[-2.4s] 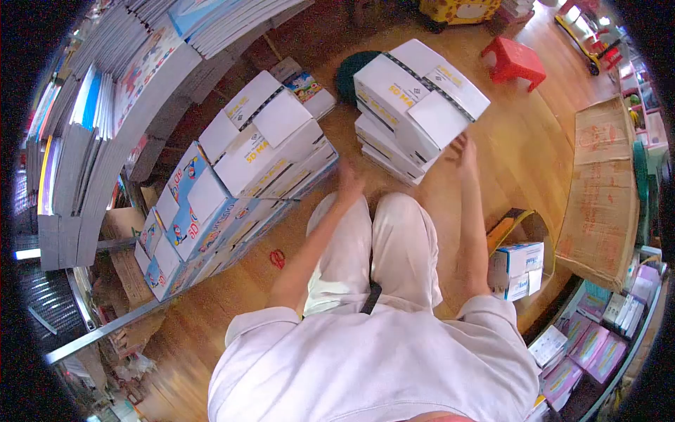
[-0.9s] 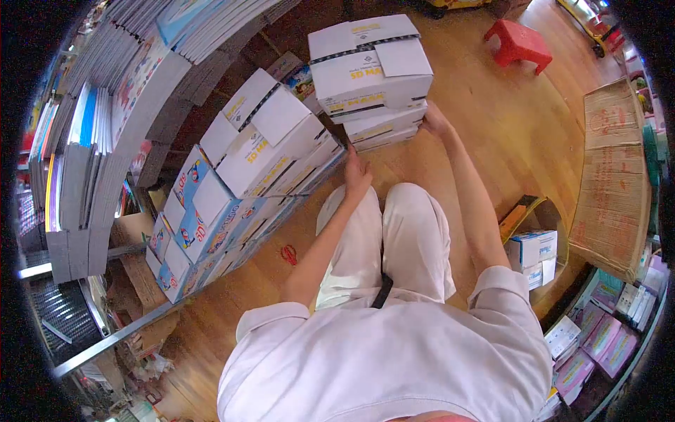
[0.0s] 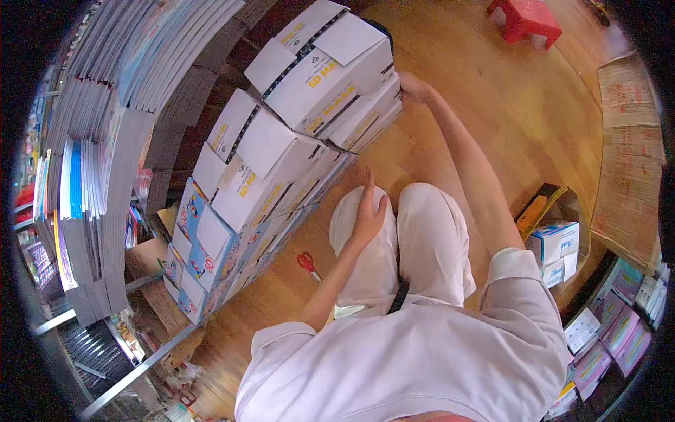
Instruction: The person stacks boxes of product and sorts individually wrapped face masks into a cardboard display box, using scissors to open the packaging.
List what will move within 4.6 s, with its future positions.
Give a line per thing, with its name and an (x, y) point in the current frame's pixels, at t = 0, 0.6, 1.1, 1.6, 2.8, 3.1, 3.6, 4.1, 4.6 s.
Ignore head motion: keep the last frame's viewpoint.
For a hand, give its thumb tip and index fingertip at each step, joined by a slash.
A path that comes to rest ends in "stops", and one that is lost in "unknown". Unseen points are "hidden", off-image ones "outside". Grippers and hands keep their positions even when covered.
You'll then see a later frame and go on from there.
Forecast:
left hand: (387, 195)/(373, 171) (377, 201)/(378, 188) stops
right hand: (379, 78)/(370, 77) (381, 69)/(372, 75) (368, 127)/(389, 77) (367, 126)/(387, 85) (381, 85)/(384, 73) (382, 82)/(387, 68) (384, 81)/(385, 68) (398, 116)/(397, 86) (389, 111)/(389, 93)

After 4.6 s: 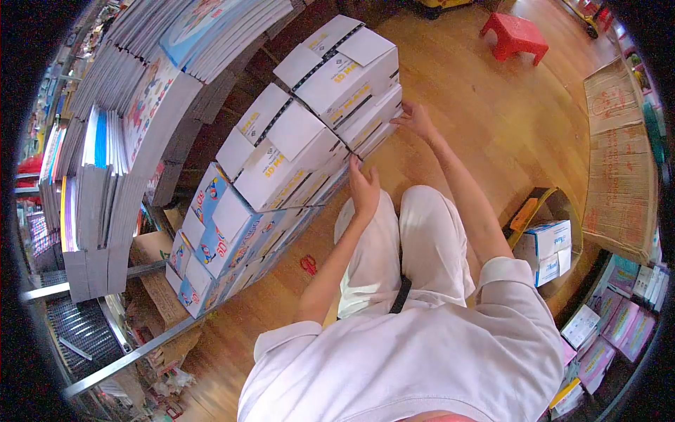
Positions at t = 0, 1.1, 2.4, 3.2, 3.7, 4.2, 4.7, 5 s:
left hand: (375, 167)/(352, 153) (388, 167)/(377, 140) (334, 121)/(301, 92) (337, 124)/(316, 101) (325, 140)/(289, 113) (226, 242)/(199, 227) (207, 237)/(183, 228) (227, 137)/(225, 126)
right hand: (394, 121)/(394, 104) (388, 84)/(344, 42) (384, 65)/(381, 52) (391, 68)/(384, 51) (387, 62)/(385, 37) (270, 140)/(255, 113) (299, 129)/(286, 112) (369, 171)/(364, 167)

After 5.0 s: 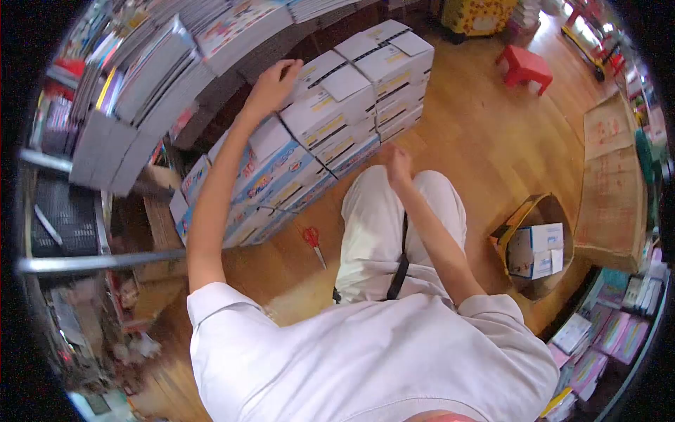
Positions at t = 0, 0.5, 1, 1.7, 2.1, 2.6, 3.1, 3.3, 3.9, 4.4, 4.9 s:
left hand: (299, 64)/(291, 64) (312, 64)/(313, 78) (313, 66)/(312, 81) (306, 61)/(305, 77) (320, 57)/(320, 75) (321, 56)/(322, 75) (313, 62)/(316, 77) (312, 55)/(315, 68) (373, 63)/(357, 32) (371, 63)/(355, 31) (396, 177)/(386, 146)
right hand: (390, 145)/(385, 141) (375, 148)/(381, 145) (371, 145)/(377, 140) (367, 146)/(377, 137) (360, 136)/(377, 119) (358, 132)/(379, 116) (352, 131)/(373, 113) (362, 132)/(373, 122) (423, 85)/(422, 73) (416, 91)/(415, 77) (482, 168)/(484, 155)

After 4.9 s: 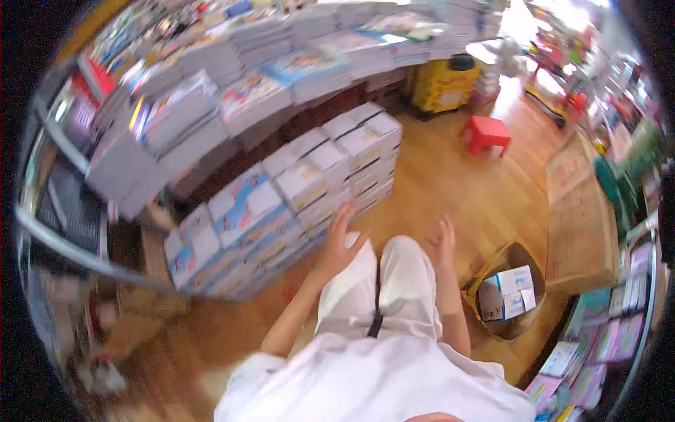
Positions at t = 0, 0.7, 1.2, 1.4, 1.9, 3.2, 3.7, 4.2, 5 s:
blue and white Thanh mask box: (507, 294) (507, 294) (507, 294) (507, 294) (507, 294) (524, 291) (512, 224) (348, 238) (437, 177)
left hand: (367, 232)/(359, 206) (207, 244)/(197, 230) (268, 164)/(251, 145) (282, 188)/(266, 173) (284, 184)/(268, 166) (345, 272)/(339, 256) (422, 280)/(410, 229) (305, 273)/(299, 257) (390, 217)/(397, 225)
right hand: (441, 224)/(443, 214) (391, 271)/(386, 258) (466, 274)/(457, 269) (454, 276)/(447, 271) (469, 281)/(468, 274) (522, 311)/(533, 304) (512, 275)/(525, 262) (366, 294)/(363, 257) (429, 199)/(438, 183)

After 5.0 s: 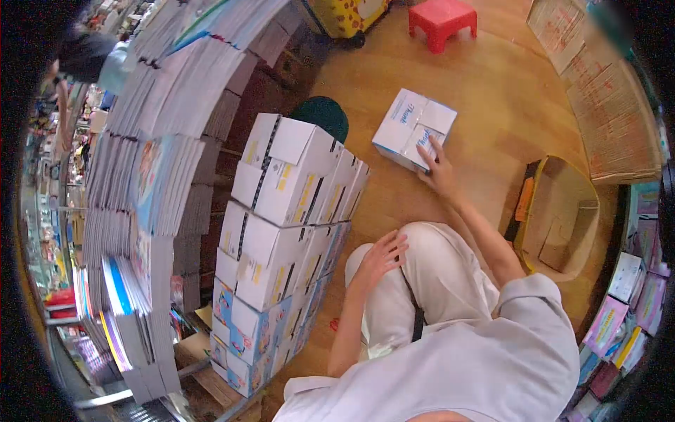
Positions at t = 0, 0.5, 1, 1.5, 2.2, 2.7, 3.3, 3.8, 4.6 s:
blue and white Thanh mask box: (415, 130) (344, 116) (342, 117) (353, 123) stops
open yellow-edged cardboard box: (555, 216) (555, 216) (555, 216) (555, 216) (555, 216) (555, 216) (550, 225) (507, 193) (511, 205)
red-handled scissors: (335, 325) (335, 325) (335, 325) (335, 325) (335, 325) (335, 325) (335, 325) (335, 325) (368, 306)
left hand: (380, 241)/(396, 232) (359, 232)/(386, 225) unknown
right hand: (419, 166)/(420, 142) (361, 149)/(344, 130) (353, 99)/(370, 84) (365, 106)/(372, 103) (366, 110)/(369, 114) (405, 163)/(410, 150) (513, 259)/(516, 251) (472, 239)/(471, 227) (421, 333)/(403, 335)

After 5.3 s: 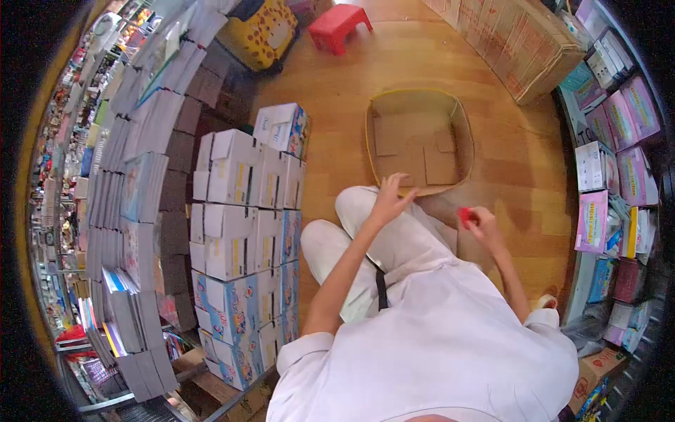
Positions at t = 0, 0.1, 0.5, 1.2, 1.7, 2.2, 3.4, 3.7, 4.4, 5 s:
open yellow-edged cardboard box: (420, 141) (419, 143) (412, 130) (339, 145) (372, 136) (422, 154) (416, 147) stops
red-handled scissors: (466, 216) (487, 197) (498, 171) (422, 115) (464, 124) (478, 167) (441, 223) stops
left hand: (415, 191)/(411, 184) (411, 197)/(410, 186) (385, 184)/(393, 176) (323, 241)/(325, 226) (302, 207)/(304, 192) (429, 205)/(427, 201) (396, 210)/(397, 199) stops
right hand: (467, 223)/(467, 213) (478, 212)/(485, 200) (483, 182)/(499, 171) (410, 136)/(412, 112) (451, 131)/(453, 130) (471, 162)/(474, 163) (442, 211)/(440, 237) (435, 214)/(439, 234) (438, 213)/(440, 234) (439, 208)/(438, 236)

